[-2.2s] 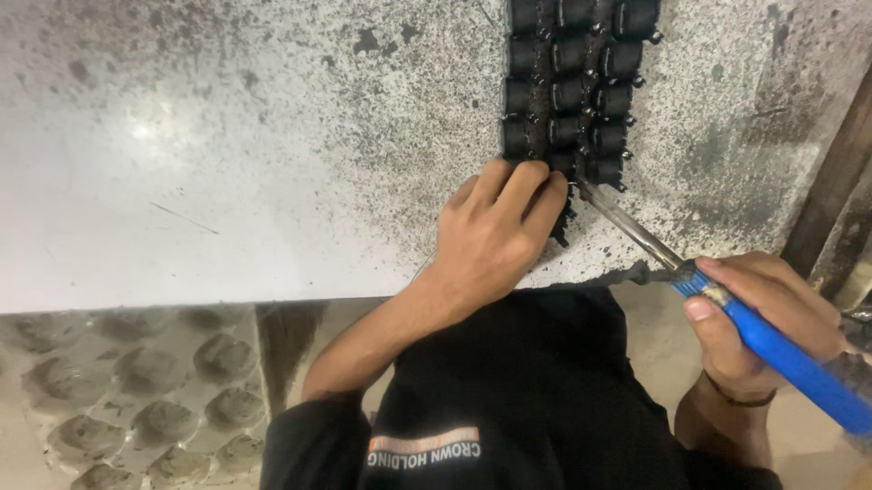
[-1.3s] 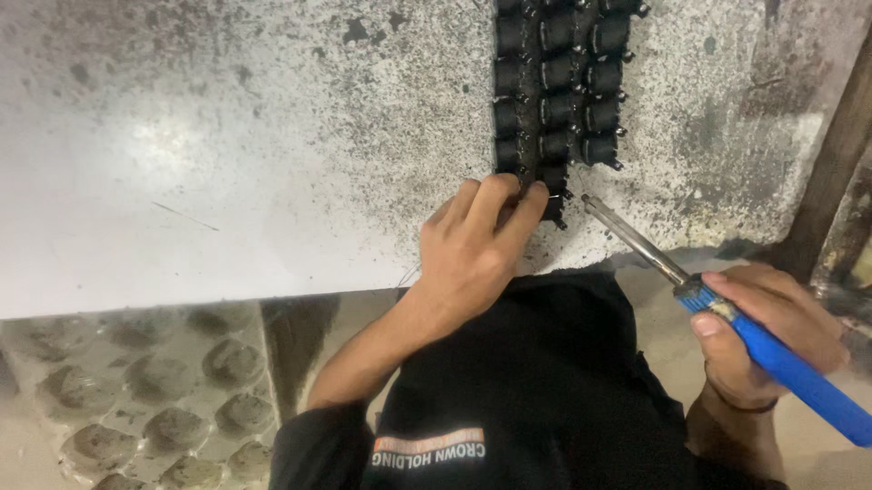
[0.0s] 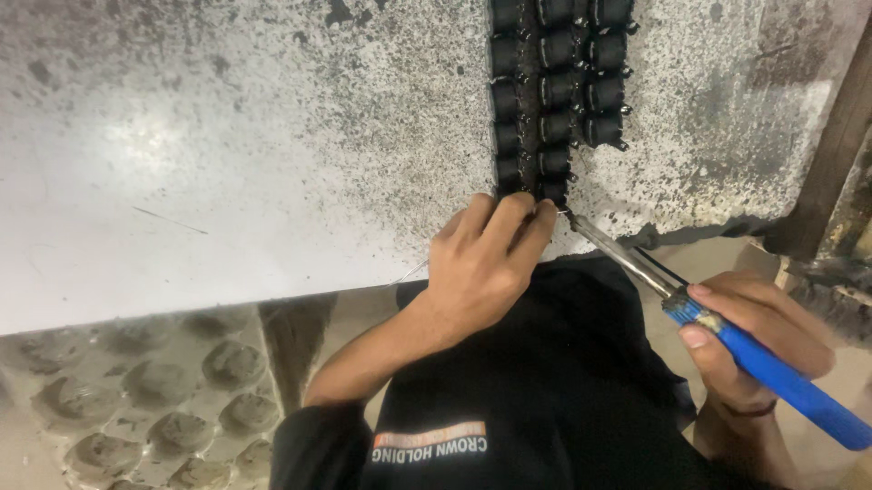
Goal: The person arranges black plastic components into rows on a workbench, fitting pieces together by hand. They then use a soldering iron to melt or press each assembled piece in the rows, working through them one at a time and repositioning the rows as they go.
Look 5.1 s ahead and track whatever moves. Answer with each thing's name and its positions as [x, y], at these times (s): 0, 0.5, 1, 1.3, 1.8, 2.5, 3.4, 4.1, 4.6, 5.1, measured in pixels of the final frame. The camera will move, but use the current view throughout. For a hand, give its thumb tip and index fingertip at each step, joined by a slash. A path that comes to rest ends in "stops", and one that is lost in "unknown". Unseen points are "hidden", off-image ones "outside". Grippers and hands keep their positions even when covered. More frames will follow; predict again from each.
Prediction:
blue-handled soldering iron: [711, 327] [707, 333] [687, 332] [676, 323] [661, 330] [682, 290] [710, 279] [692, 268] [650, 277] [710, 240]
thin solder wire: [561, 211] [569, 213] [512, 211] [515, 212] [528, 205] [522, 186] [519, 199] [531, 156] [532, 150] [530, 110]
left hand: [529, 232]/[546, 202] [547, 238]/[560, 208] [463, 239]/[495, 199] [480, 244]/[500, 212] [499, 230]/[518, 203] [490, 216]/[505, 180] [506, 227]/[509, 190] [502, 184]/[515, 148] [510, 187]/[520, 150] [488, 135]/[515, 97]
right hand: [690, 324]/[703, 294] [674, 331]/[688, 310] [661, 325]/[678, 291] [647, 318]/[658, 288] [633, 335]/[635, 326] [653, 291]/[672, 257] [679, 279]/[701, 247] [658, 269]/[678, 232] [623, 296]/[620, 291] [683, 243]/[713, 207]

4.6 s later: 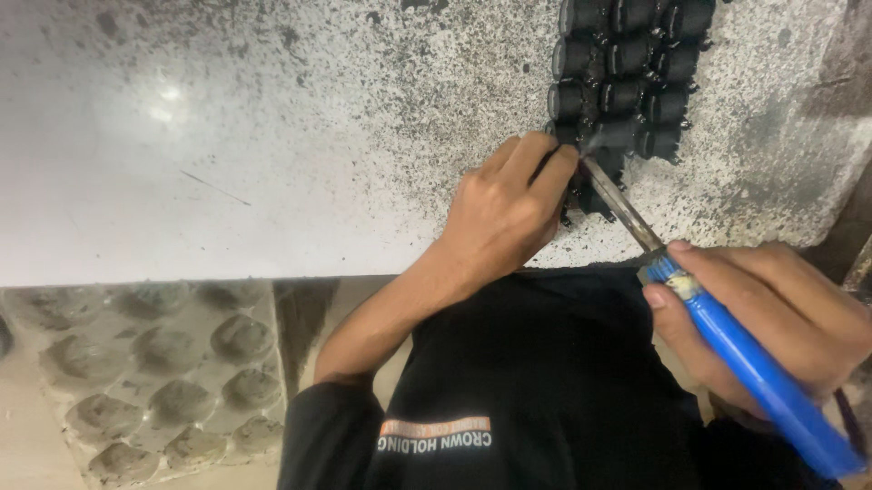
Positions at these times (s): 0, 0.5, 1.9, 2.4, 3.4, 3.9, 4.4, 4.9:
blue-handled soldering iron: [688, 291] [743, 261] [760, 215] [732, 213] [773, 179] [757, 208] [798, 210] [812, 205]
thin solder wire: [579, 155] [586, 116] [589, 83] [596, 81] outside [591, 87] [596, 69] [457, 340]
left hand: [551, 190]/[569, 154] [539, 135]/[574, 100] [538, 102]/[570, 67] [562, 102]/[575, 78] [551, 18]/outside [541, 110]/[566, 81] [546, 121]/[576, 90] [593, 430]/[634, 422]
right hand: [656, 307]/[658, 302] [716, 262]/[749, 230] [725, 221]/[754, 192] [698, 218]/[718, 180] [744, 179]/[768, 148] [722, 210]/[761, 176] [764, 212]/[790, 175] [783, 213]/[800, 178]

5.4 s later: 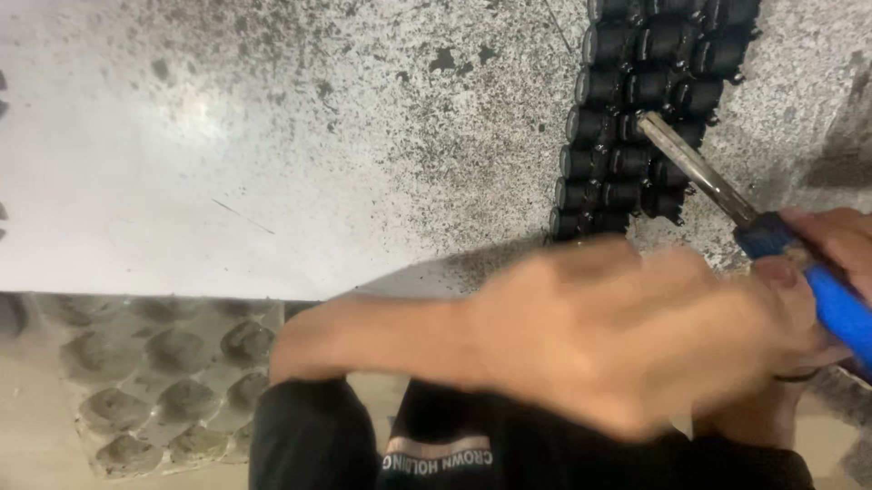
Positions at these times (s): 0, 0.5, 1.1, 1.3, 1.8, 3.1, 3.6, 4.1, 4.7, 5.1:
blue-handled soldering iron: [792, 257] [784, 263] [779, 246] [804, 217] [800, 202] [836, 136] [844, 125] [840, 106] outside outside
thin solder wire: [540, 242] [615, 121] [611, 117] [674, 98] [624, 73] [640, 21] [647, 18] [649, 8] [600, 9] [689, 353]
left hand: [647, 307]/[662, 295] [565, 142]/[589, 126] [569, 147]/[595, 114] [575, 124]/[618, 110] [574, 90]/[600, 64] [585, 46]/[616, 12] [601, 41]/[628, 10] [608, 29]/outside [577, 31]/[604, 24] [668, 341]/[685, 345]
right hand: [766, 263]/[790, 231] [758, 268]/[786, 238] [725, 247]/[757, 207] [775, 215]/[797, 194] [768, 210]/[795, 182] [803, 149]/[839, 117] [805, 147]/[844, 111] [803, 133]/[841, 96] outside outside

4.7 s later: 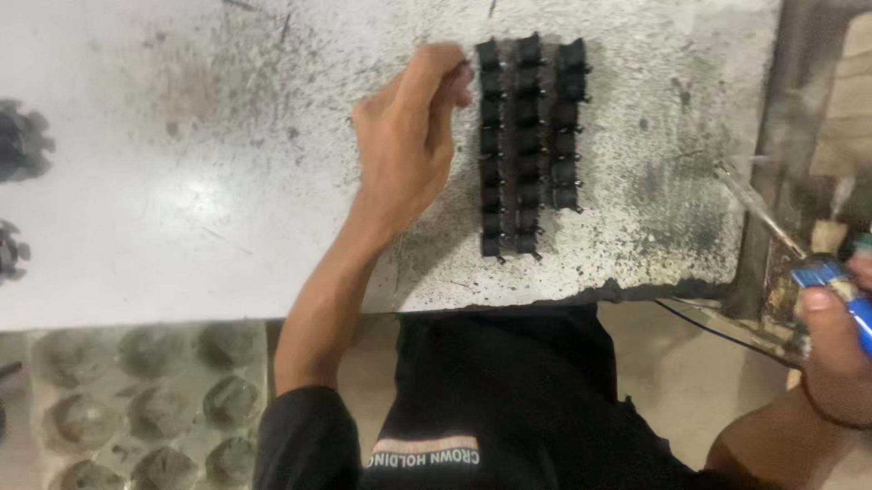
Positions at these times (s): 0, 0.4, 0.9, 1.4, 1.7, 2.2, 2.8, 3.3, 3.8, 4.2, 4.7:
blue-handled soldering iron: [831, 290] outside outside outside outside hidden hidden hidden hidden hidden hidden
blue soldering iron with cream tape grip: hidden outside outside outside outside [643, 275] [653, 266] [600, 342] stops
thin solder wire: [467, 64] [633, 345] [612, 312] [614, 308] [619, 307] [640, 300] [577, 318] [493, 246] stops
left hand: [459, 80]/[470, 71] [613, 337]/[626, 336] [602, 310]/[604, 309] [603, 308]/[605, 304] [609, 306]/[614, 302] [632, 300]/[641, 292] [554, 305]/[572, 300] [475, 256]/[486, 242] [483, 256]/[489, 245] [480, 262]/[493, 243] [478, 263]/[492, 241]
right hand: [815, 301]/[842, 286] outside outside [865, 241]/outside [819, 295]/[852, 304] [617, 294]/[656, 275] [693, 295]/[637, 238] [581, 340]/[591, 312] stops

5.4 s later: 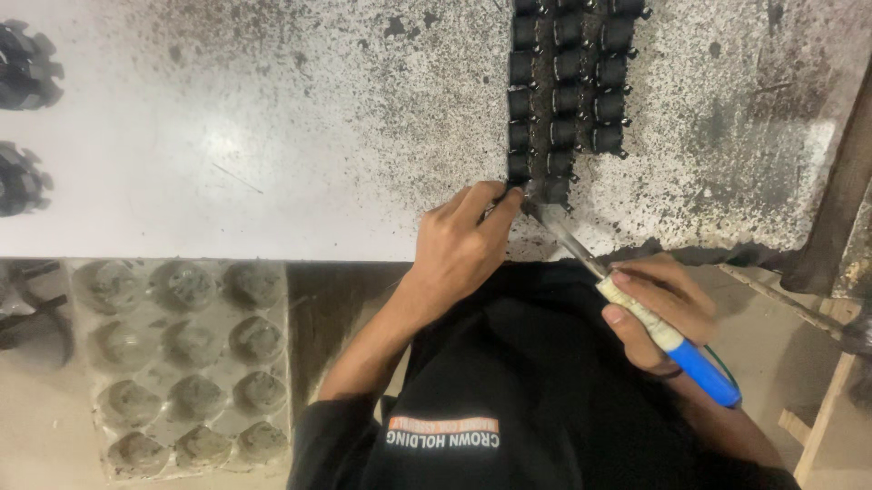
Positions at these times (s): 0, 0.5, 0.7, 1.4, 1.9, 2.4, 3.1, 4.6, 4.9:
blue soldering iron with cream tape grip: [631, 305] [636, 298] [635, 297] [640, 274] [641, 274] [639, 276] [646, 278] [654, 243] [655, 238]
thin solder wire: [523, 195] [525, 193] [524, 190] [527, 169] [534, 165] [531, 166] [529, 167] [532, 140] [534, 134]
left hand: [497, 214]/[516, 189] [503, 209]/[514, 191] [507, 202]/[517, 189] [505, 185]/[518, 163] [512, 184]/[523, 161] [515, 190]/[526, 164] [511, 186]/[523, 162] [504, 158]/[518, 136] [517, 154]/[524, 135]
right hand: [614, 303]/[625, 273] [616, 302]/[624, 271] [623, 299]/[632, 269] [621, 274]/[632, 241] [620, 271]/[628, 259] [622, 273]/[636, 243] [623, 280]/[633, 246] [637, 245]/[647, 209] [645, 239]/[650, 206]

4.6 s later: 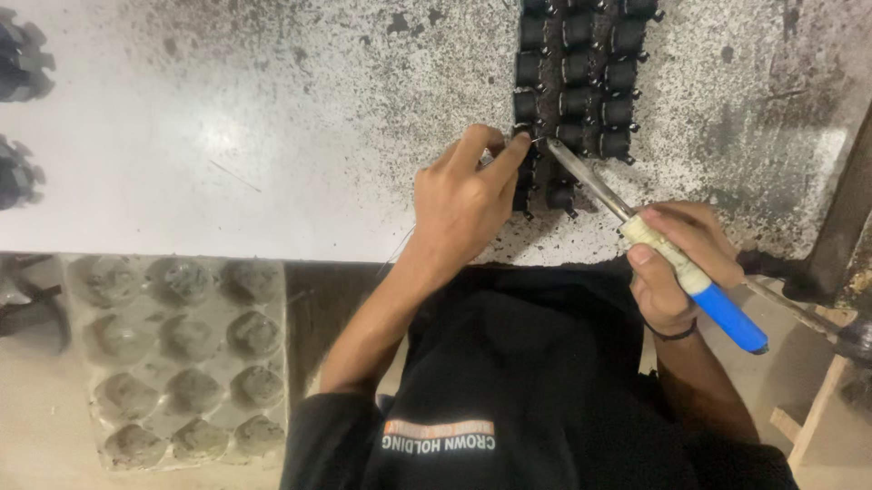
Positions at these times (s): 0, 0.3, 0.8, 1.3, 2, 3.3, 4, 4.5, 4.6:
blue soldering iron with cream tape grip: [658, 248] [658, 243] [669, 230] [664, 241] [668, 236] [671, 209] stops
thin solder wire: [537, 140] [539, 135] [540, 135] [536, 135] [535, 131] [545, 108] stops
left hand: [508, 158]/[523, 136] [521, 155]/[529, 135] [518, 162]/[531, 134] [518, 159]/[528, 134] [516, 150]/[525, 135] [518, 134]/[526, 107] [512, 137]/[530, 108] [512, 122]/[530, 103] [509, 124]/[530, 100]
right hand: [641, 250]/[652, 213] [649, 244]/[655, 210] [662, 237]/[670, 201] [654, 243]/[668, 213] [654, 239]/[674, 211] [654, 215]/[666, 178] [652, 214]/[665, 181] stops

